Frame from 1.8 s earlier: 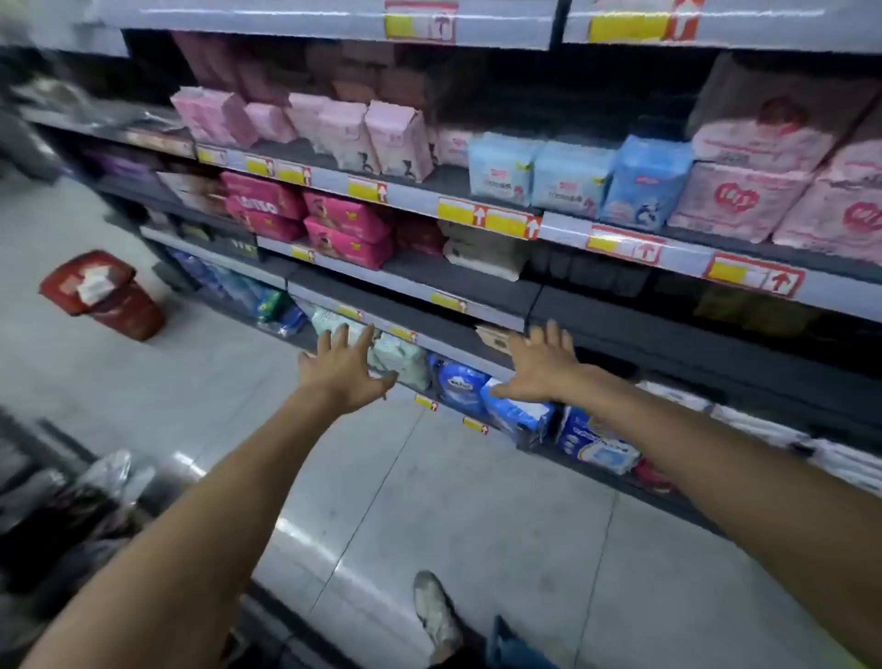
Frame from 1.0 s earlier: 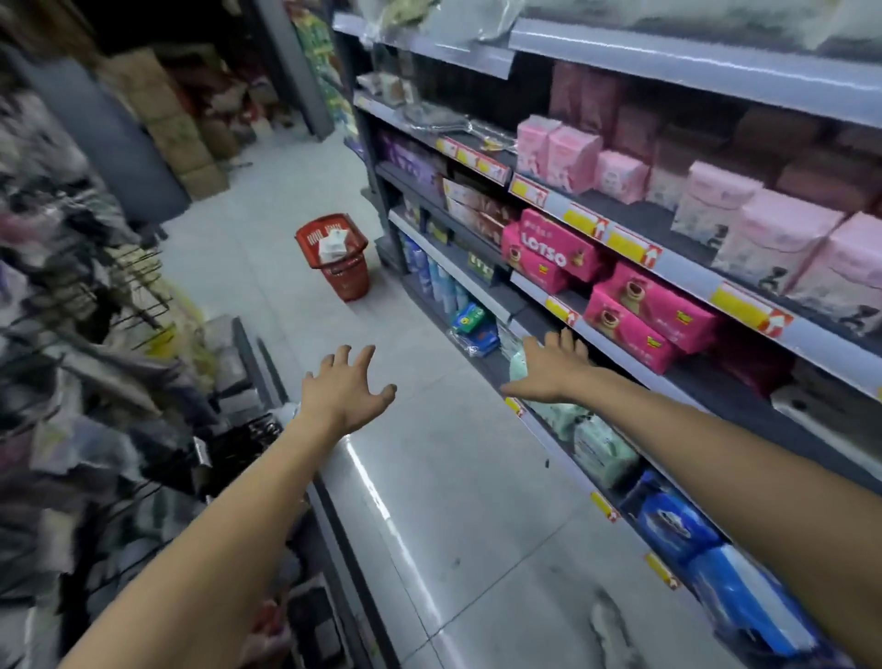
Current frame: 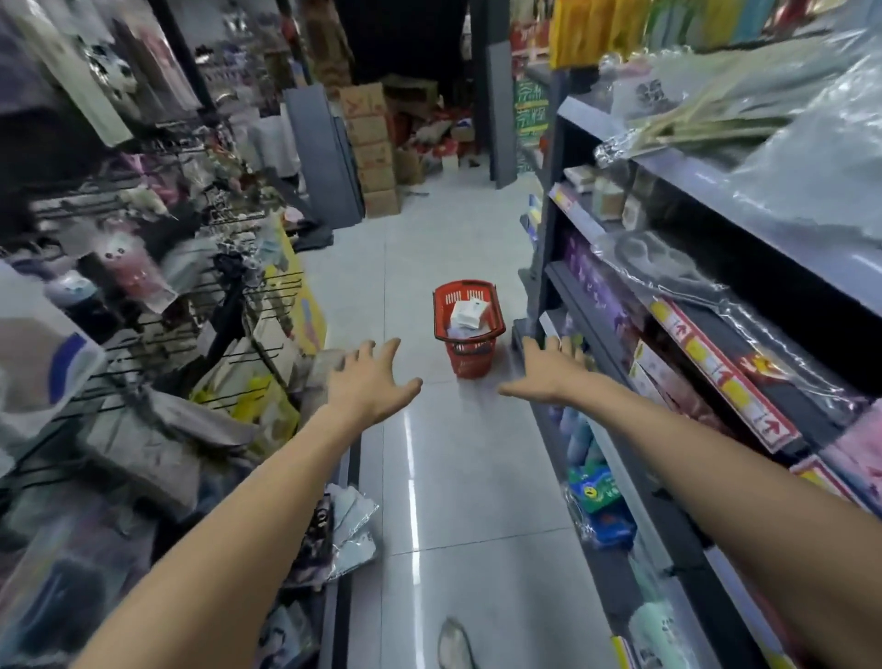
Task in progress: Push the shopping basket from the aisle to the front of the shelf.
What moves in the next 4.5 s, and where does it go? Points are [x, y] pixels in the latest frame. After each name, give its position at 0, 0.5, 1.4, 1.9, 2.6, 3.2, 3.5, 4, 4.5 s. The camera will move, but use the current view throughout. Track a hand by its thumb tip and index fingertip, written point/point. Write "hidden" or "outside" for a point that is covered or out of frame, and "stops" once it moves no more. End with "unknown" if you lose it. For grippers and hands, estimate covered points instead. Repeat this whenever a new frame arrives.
left hand: [419, 379]/[395, 336] [384, 282]/[370, 260] [414, 214]/[411, 204] [427, 189]/[432, 182] [453, 202]/[463, 199] [457, 264]/[464, 260] [462, 280]/[464, 280] [466, 281]/[465, 283] [461, 280]/[457, 282]
right hand: [497, 386]/[531, 336] [447, 282]/[476, 258] [448, 225]/[469, 219] [455, 204]/[483, 209] [466, 235]/[485, 245] [464, 300]/[468, 316] [469, 319]/[474, 338] [471, 332]/[474, 338] [459, 340]/[453, 349]

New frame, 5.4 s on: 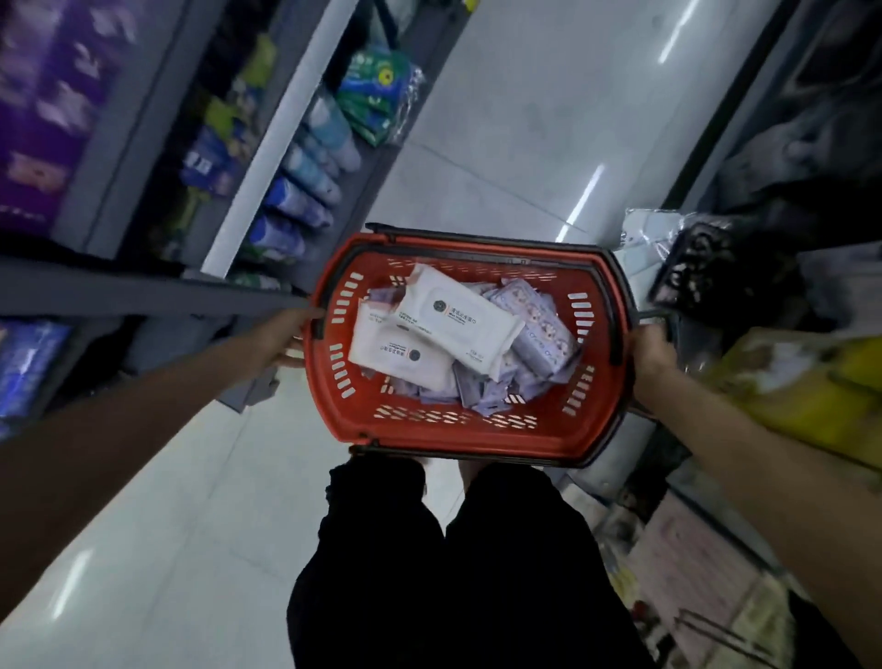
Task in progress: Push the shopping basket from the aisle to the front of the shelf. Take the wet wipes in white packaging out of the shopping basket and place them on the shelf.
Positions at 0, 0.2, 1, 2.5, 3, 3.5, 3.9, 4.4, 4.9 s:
red shopping basket: [469, 348] [510, 306] outside outside outside outside outside outside outside
left hand: [327, 317]/[326, 332] [378, 229]/[374, 252] outside outside outside outside outside outside outside
right hand: [636, 331]/[628, 339] [697, 309]/[680, 315] outside unknown

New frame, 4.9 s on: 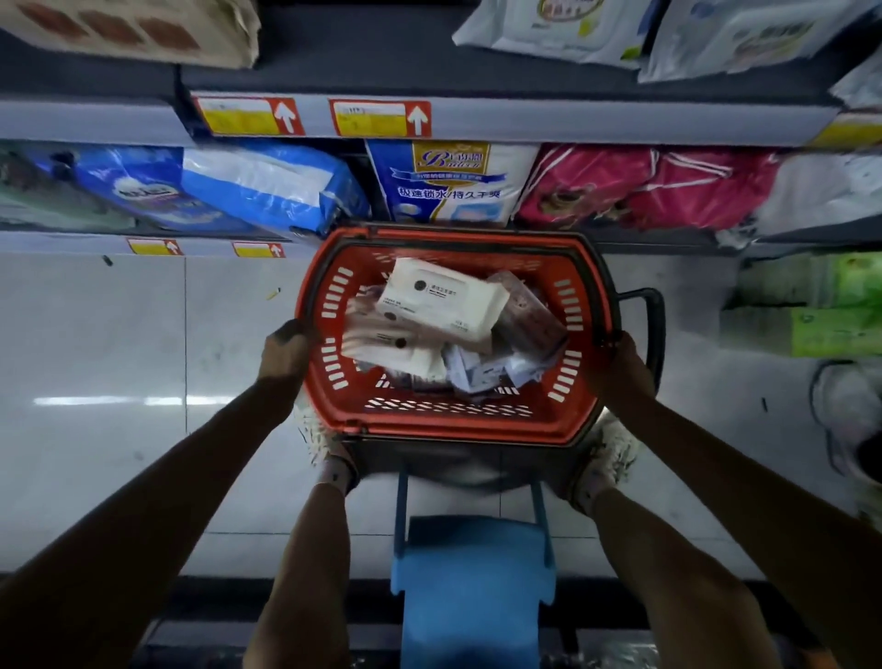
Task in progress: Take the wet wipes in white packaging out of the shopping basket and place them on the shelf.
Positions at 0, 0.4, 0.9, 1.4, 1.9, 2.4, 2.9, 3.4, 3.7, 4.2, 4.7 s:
white wet wipes pack: [442, 299] [442, 299] [447, 299] [447, 308] [478, 320] [503, 308] [517, 282] [510, 302] [514, 299] [501, 294] [451, 284]
left hand: [327, 333]/[329, 330] [399, 335]/[401, 315] [414, 289]/[389, 281] [409, 268]/[401, 289] [439, 300]/[435, 301] [445, 307]/[441, 282] [449, 263]/[464, 245] [437, 267]/[459, 239] [421, 278]/[451, 232] [411, 292]/[443, 248] [318, 308]/[360, 282]
right hand: [585, 347]/[608, 339] [523, 370]/[547, 332] [469, 345]/[489, 302] [470, 329]/[496, 296] [515, 346]/[534, 305] [555, 348]/[561, 295] [562, 333]/[632, 282] [554, 358]/[598, 338] [539, 351]/[563, 363] [524, 344]/[556, 330] [483, 375]/[519, 314]

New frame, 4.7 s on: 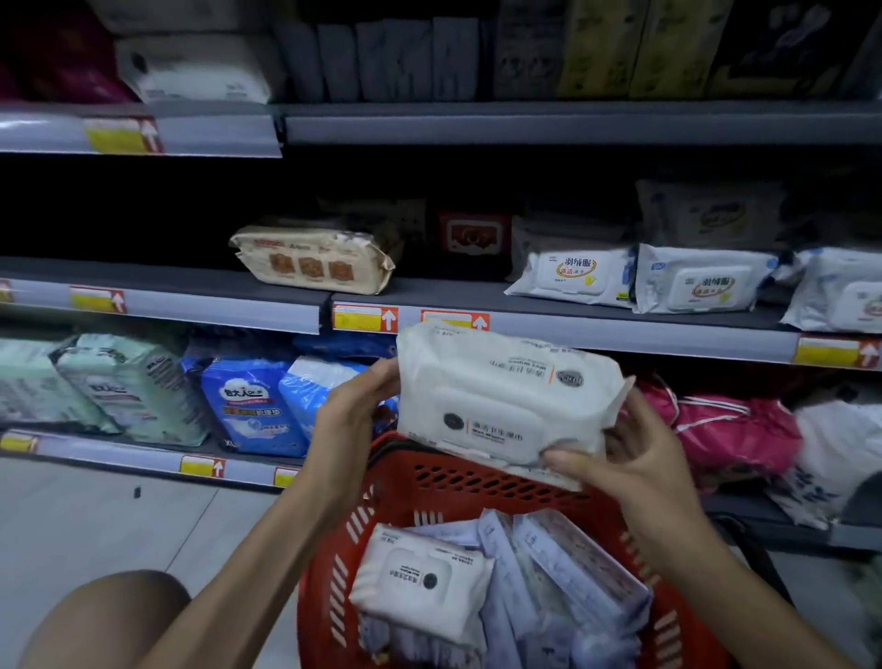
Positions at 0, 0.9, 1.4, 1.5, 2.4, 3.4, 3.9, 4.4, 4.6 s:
white wet wipes pack: [507, 400] [332, 259] [204, 114] [194, 94] [187, 86] [171, 84] stops
left hand: [395, 368]/[432, 362] [218, 322]/[211, 269] [64, 152]/[33, 95] [55, 122]/[20, 71] [98, 100]/[70, 72] [378, 210]/[329, 95] [507, 505]/[479, 419] [470, 641]/[472, 545] [446, 650]/[470, 542]
right hand: [549, 469]/[578, 378] [360, 319]/[392, 196] [209, 130]/outside [192, 95]/outside [191, 75]/[230, 69] [458, 183]/[516, 60] [564, 505]/[576, 414] [542, 638]/[525, 560] outside/[552, 598]

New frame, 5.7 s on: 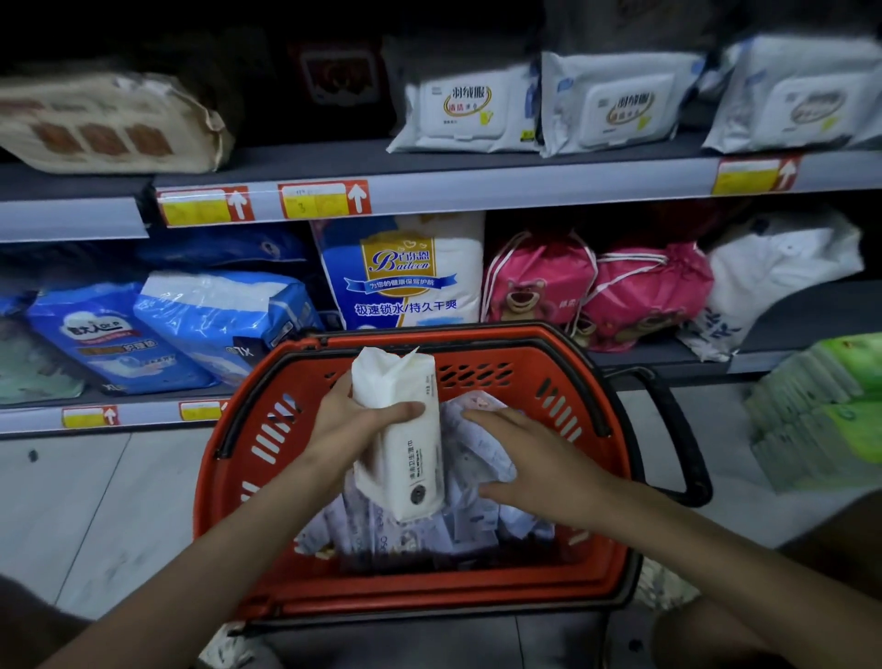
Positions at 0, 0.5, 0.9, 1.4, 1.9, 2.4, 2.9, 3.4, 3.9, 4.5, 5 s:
white wet wipes pack: [398, 433] [431, 394] [472, 374] [467, 356] [414, 307] [309, 248] hidden hidden hidden outside outside
left hand: [420, 411]/[388, 377] [415, 357]/[416, 377] [393, 328]/[416, 353] [384, 318]/[419, 304] [339, 301]/[356, 295] [205, 251]/[259, 243] unknown
right hand: [471, 484]/[461, 399] [444, 488]/[462, 365] [488, 402]/[491, 375] [558, 332]/[507, 318] [516, 286]/[473, 293] [406, 298]/[420, 217] [39, 38]/outside unknown

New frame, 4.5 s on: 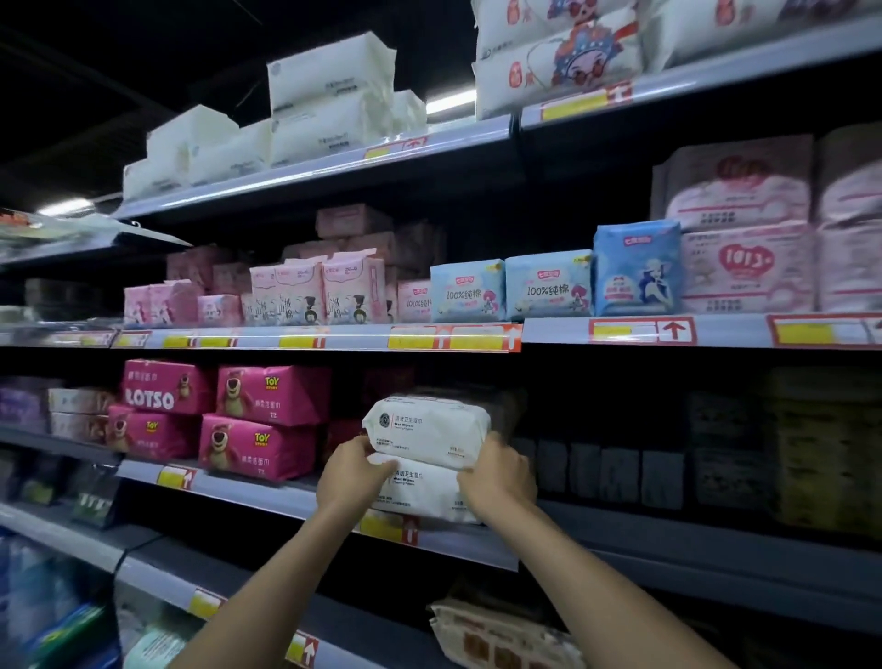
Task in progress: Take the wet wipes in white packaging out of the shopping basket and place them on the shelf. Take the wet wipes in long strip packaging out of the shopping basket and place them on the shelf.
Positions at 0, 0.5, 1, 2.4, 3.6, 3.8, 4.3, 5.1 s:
left hand: [402, 466]/[387, 455] [478, 531]/[454, 440] outside/[649, 596] outside outside outside outside outside
right hand: [473, 470]/[486, 449] [549, 513]/[565, 452] outside/[763, 575] outside outside outside outside outside

